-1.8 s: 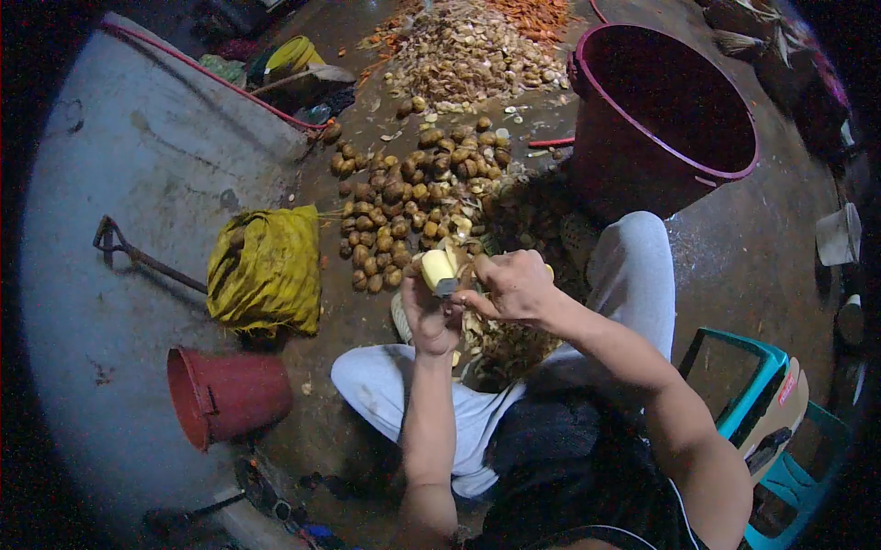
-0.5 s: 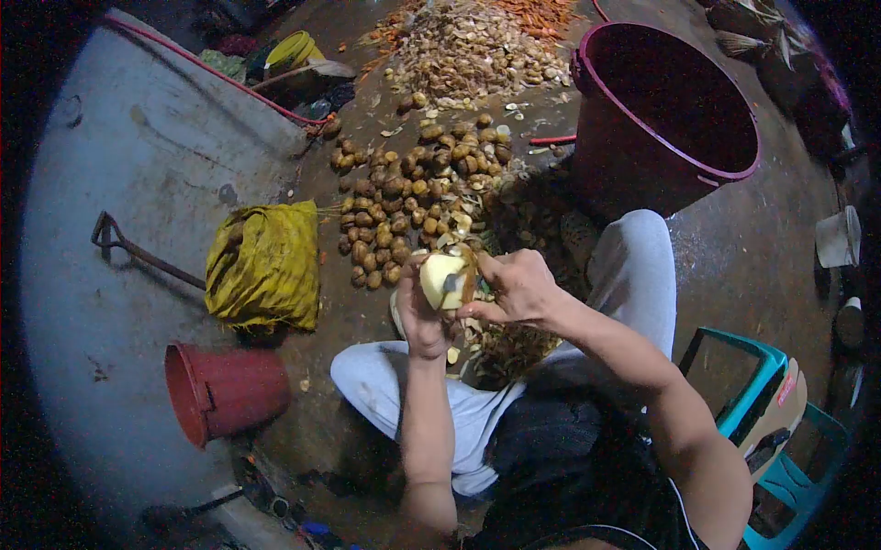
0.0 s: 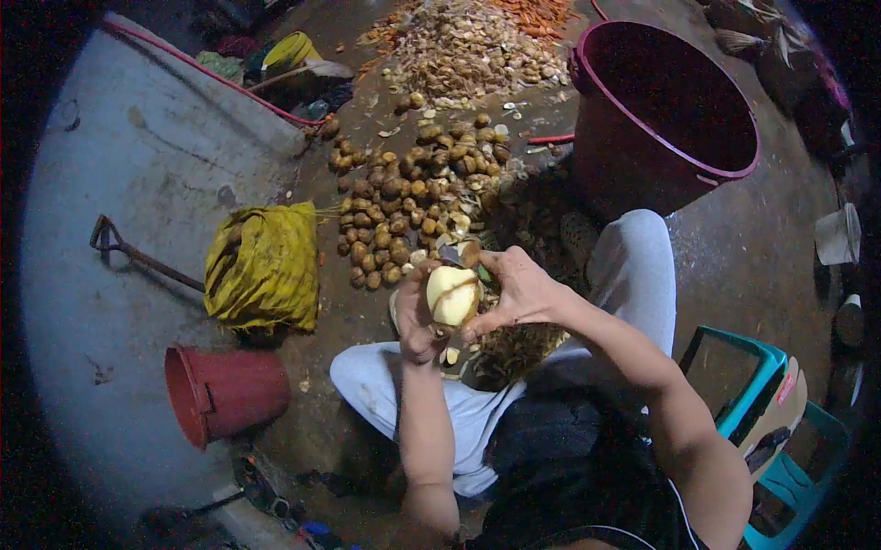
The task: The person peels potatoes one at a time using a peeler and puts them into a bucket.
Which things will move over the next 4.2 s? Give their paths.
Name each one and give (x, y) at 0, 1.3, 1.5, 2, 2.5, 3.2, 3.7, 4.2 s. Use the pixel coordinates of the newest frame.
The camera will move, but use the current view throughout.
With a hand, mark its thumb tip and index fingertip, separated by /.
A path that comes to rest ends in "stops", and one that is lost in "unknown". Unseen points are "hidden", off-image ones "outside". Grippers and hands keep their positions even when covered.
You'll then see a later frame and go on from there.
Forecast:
pale peeled potato: (453, 294) (458, 297) (452, 280) (454, 289) (461, 300) (444, 262) (449, 279) (442, 275)
left hand: (447, 330)/(436, 261) (451, 332)/(443, 262) (456, 316)/(439, 254) (457, 319)/(447, 255) (451, 335)/(446, 260) (430, 290)/(428, 242) (458, 292)/(436, 271) (450, 294)/(422, 257)
right hand: (466, 338)/(484, 276) (466, 338)/(483, 280) (461, 316)/(493, 279) (463, 322)/(485, 272) (468, 340)/(498, 284) (458, 284)/(480, 272) (455, 295)/(475, 270) (456, 276)/(482, 275)

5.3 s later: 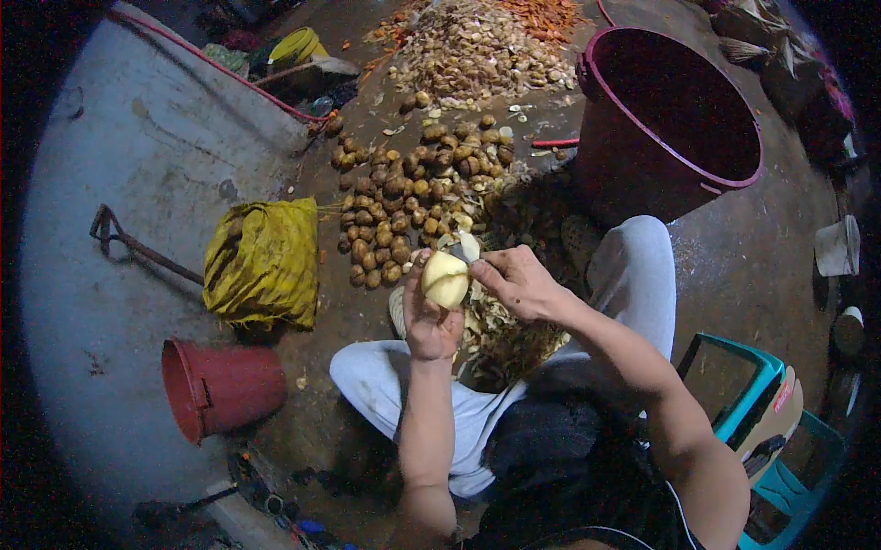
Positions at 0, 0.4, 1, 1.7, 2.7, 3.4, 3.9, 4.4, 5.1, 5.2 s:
green-handled knife: (478, 258) (479, 267) (483, 267) (482, 258) (473, 289) (473, 297) (485, 266) (479, 278) (485, 262) (485, 257)
left hand: (430, 305)/(419, 256) (444, 289)/(432, 247) (470, 313)/(445, 264) (450, 300)/(440, 254) (449, 299)/(435, 257) (450, 299)/(434, 253) (437, 319)/(440, 261) (442, 306)/(433, 255) (449, 306)/(426, 251) (452, 300)/(427, 250)
right hand: (468, 266)/(488, 279) (464, 275)/(486, 276) (463, 302)/(486, 267) (459, 299)/(494, 268) (457, 324)/(492, 290) (455, 322)/(483, 290) (466, 326)/(504, 276) (463, 326)/(503, 288) (462, 300)/(493, 270) (464, 290)/(494, 266)

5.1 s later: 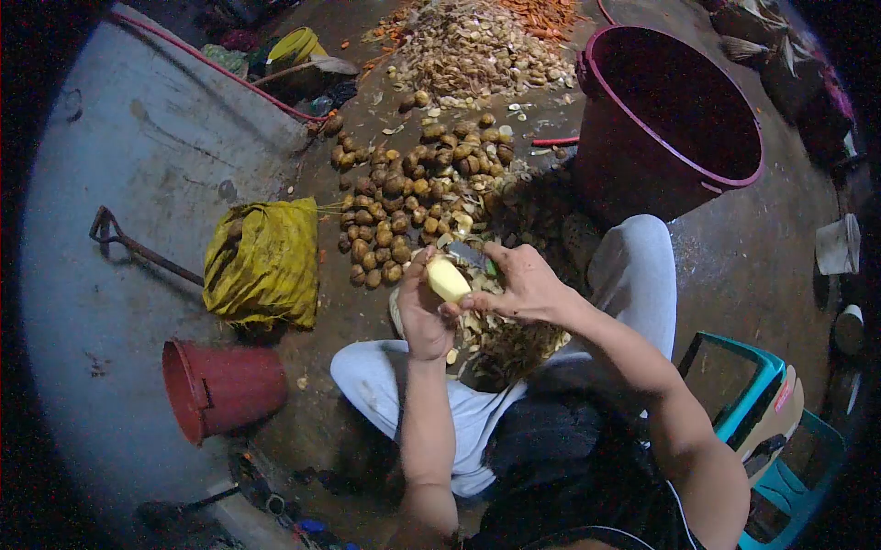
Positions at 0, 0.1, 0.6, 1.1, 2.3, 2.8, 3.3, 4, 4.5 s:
pale peeled potato: (447, 279) (444, 276) (450, 277) (452, 283) (452, 273) (449, 276) (410, 279) (394, 267) (408, 276)
green-handled knife: (485, 263) (485, 257) (484, 260) (481, 266) (484, 257) (496, 235) (539, 260) (532, 233) (528, 216)
left hand: (449, 307)/(426, 251) (452, 301)/(427, 251) (439, 289)/(425, 258) (443, 295)/(432, 266) (444, 281)/(435, 266) (436, 280)/(434, 270) (424, 283)/(402, 262) (401, 273)/(385, 256) (395, 280)/(399, 264)
right hand: (462, 301)/(493, 271) (464, 291)/(494, 266) (467, 285)/(485, 265) (467, 275)/(489, 279) (466, 276)/(486, 265) (489, 252)/(495, 226) (511, 240)/(515, 221) (494, 239)/(492, 230) (522, 220)/(525, 218)

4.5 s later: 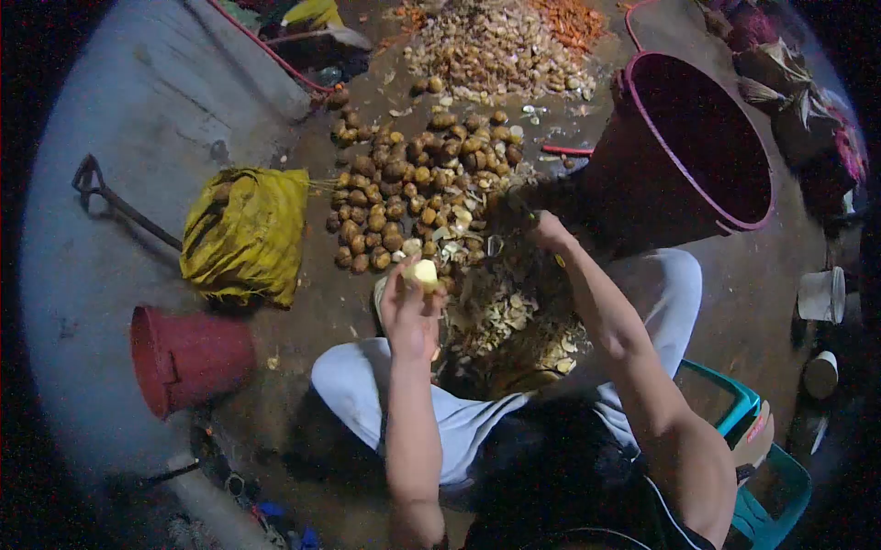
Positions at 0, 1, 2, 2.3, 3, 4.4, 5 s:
pale peeled potato: (423, 275) (456, 296) (454, 264) (475, 275) (481, 295) stops
green-handled knife: (534, 223) (563, 199) (565, 198) (552, 213) (559, 213) (563, 214) (580, 193)
Y-shaped vegetable peeler: (507, 234) (510, 228) (510, 246) (503, 250) (508, 261) (506, 271) (523, 239)
left hand: (410, 278)/(412, 260) (435, 279)/(456, 282) (455, 277)/(446, 246) (481, 295)/(463, 251) (477, 325)/(470, 264) (470, 315)/(470, 265) (480, 323)/(473, 271)
right hand: (528, 226)/(530, 224) (517, 237)/(532, 202) (525, 240)/(532, 198) (514, 249)/(521, 212) (522, 250)/(531, 217) (520, 260)/(530, 220) (539, 227)/(549, 196)

